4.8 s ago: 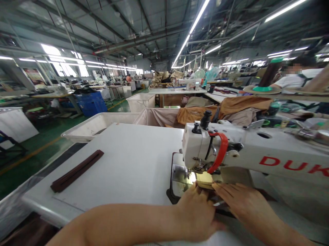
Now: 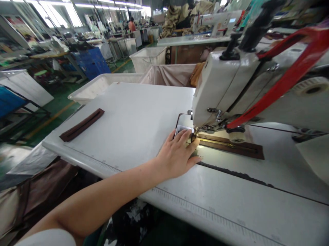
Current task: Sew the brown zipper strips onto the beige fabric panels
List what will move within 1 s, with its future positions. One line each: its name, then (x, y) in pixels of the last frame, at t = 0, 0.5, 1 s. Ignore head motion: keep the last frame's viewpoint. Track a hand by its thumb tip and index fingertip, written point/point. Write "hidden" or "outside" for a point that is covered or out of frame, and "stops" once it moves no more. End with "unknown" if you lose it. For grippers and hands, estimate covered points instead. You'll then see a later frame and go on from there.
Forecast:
beige fabric panel with brown zipper strip: (230, 140) (238, 140) (225, 139)

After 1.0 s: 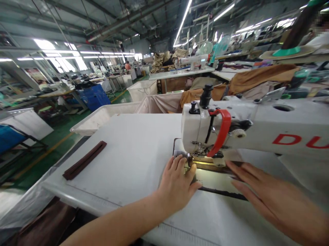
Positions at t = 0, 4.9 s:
beige fabric panel with brown zipper strip: (218, 162) (237, 158)
left hand: (202, 186)/(196, 167) (186, 165)/(194, 162)

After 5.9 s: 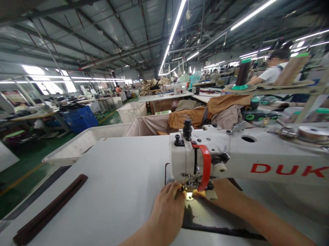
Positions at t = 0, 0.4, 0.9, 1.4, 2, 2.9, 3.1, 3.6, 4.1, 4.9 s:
beige fabric panel with brown zipper strip: (229, 183) (230, 218) (224, 217) (232, 214) (235, 229) (222, 213) (239, 245) (238, 231) (232, 217) (230, 198)
left hand: (182, 198)/(187, 198) (192, 210)/(191, 202) (193, 211)/(192, 203) (192, 208)/(191, 203) outside/(198, 237) (201, 228)/(200, 225) outside outside/(198, 238) outside/(195, 224) (188, 215)/(191, 199)

